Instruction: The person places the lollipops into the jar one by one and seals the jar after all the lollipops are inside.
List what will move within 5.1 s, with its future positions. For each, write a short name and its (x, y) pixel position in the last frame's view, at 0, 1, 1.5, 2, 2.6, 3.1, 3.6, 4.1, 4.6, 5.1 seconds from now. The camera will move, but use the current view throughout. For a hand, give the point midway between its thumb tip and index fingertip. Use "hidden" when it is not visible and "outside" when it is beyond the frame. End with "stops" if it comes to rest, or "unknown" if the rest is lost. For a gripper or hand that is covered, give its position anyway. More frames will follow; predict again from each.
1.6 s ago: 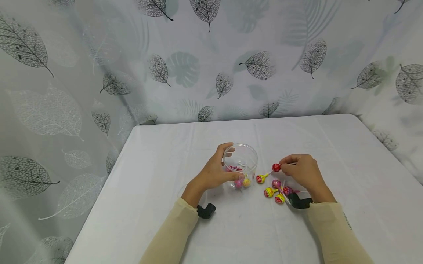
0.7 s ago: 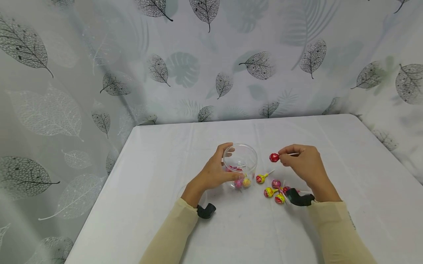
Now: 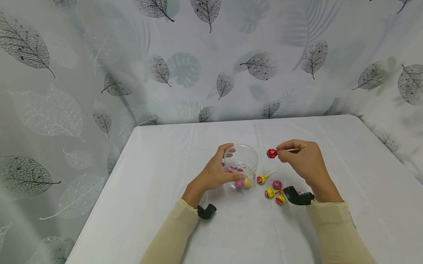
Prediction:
red lollipop: (274, 153) (264, 154) (258, 154) (254, 157) (245, 168) (237, 170) stops
right hand: (280, 151) (271, 151) (265, 153) (260, 155) (254, 155) (261, 149) (267, 155) (266, 168) (268, 178) (270, 181)

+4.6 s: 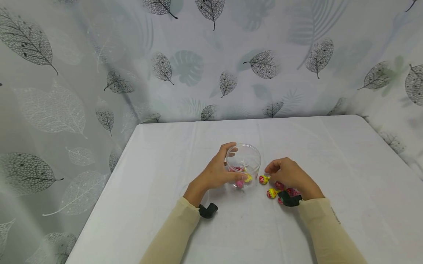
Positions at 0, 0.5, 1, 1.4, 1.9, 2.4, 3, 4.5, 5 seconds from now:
yellow lollipop: (264, 179) (264, 177) (263, 174) (265, 170) (265, 167) (266, 163) (268, 158) (267, 151) (262, 151)
right hand: (270, 178) (272, 181) (270, 178) (271, 171) (271, 167) (272, 163) (274, 156) (274, 150) (269, 150)

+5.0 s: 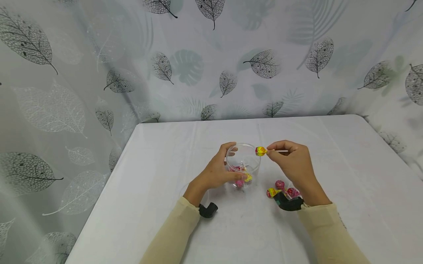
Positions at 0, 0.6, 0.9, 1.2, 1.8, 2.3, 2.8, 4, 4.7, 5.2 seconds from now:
yellow lollipop: (262, 151) (255, 153) (250, 154) (247, 180) stops
pink lollipop: (280, 185) (280, 185) (280, 185) (280, 185) (280, 185) (280, 185) (280, 185) (279, 177) (276, 168) (276, 167)
right hand: (269, 150) (262, 152) (257, 154) (257, 149) (265, 145) (276, 153) (279, 181) (283, 178) (282, 170) (281, 167)

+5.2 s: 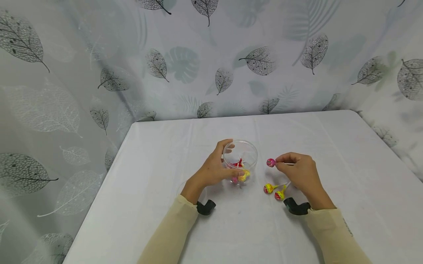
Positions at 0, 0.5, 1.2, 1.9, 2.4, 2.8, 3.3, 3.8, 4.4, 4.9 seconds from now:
pink lollipop: (272, 163) (272, 161) (270, 158) (266, 151) (262, 147) (258, 148) (253, 151) (248, 153) (244, 157) hidden
right hand: (278, 163) (277, 162) (276, 158) (273, 150) (269, 147) (264, 148) (259, 151) (254, 153) (251, 151) (255, 146)

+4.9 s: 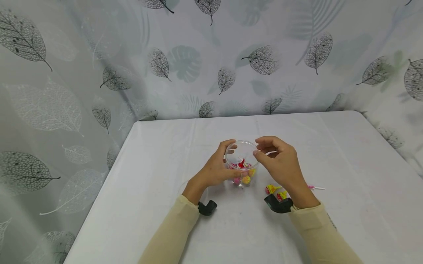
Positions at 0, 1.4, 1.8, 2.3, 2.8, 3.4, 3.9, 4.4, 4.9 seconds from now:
pink lollipop: (311, 187) (311, 187) (311, 187) (311, 187) (309, 190) (307, 184) (307, 178) (301, 170) (294, 166)
right hand: (258, 147) (283, 149) (297, 163) (310, 183) (313, 190) (312, 187) (313, 177) (306, 168) (301, 164)

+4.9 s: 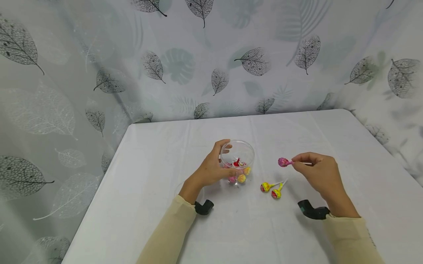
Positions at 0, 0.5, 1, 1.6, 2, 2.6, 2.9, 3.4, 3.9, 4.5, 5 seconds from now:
pink lollipop: (285, 162) (280, 158) (274, 155) (266, 151) (259, 147) (248, 150) (244, 153) (245, 171) stops
right hand: (293, 161) (290, 157) (285, 154) (276, 150) (269, 146) (257, 149) (253, 151) (249, 151) (259, 146) (269, 151) (282, 172)

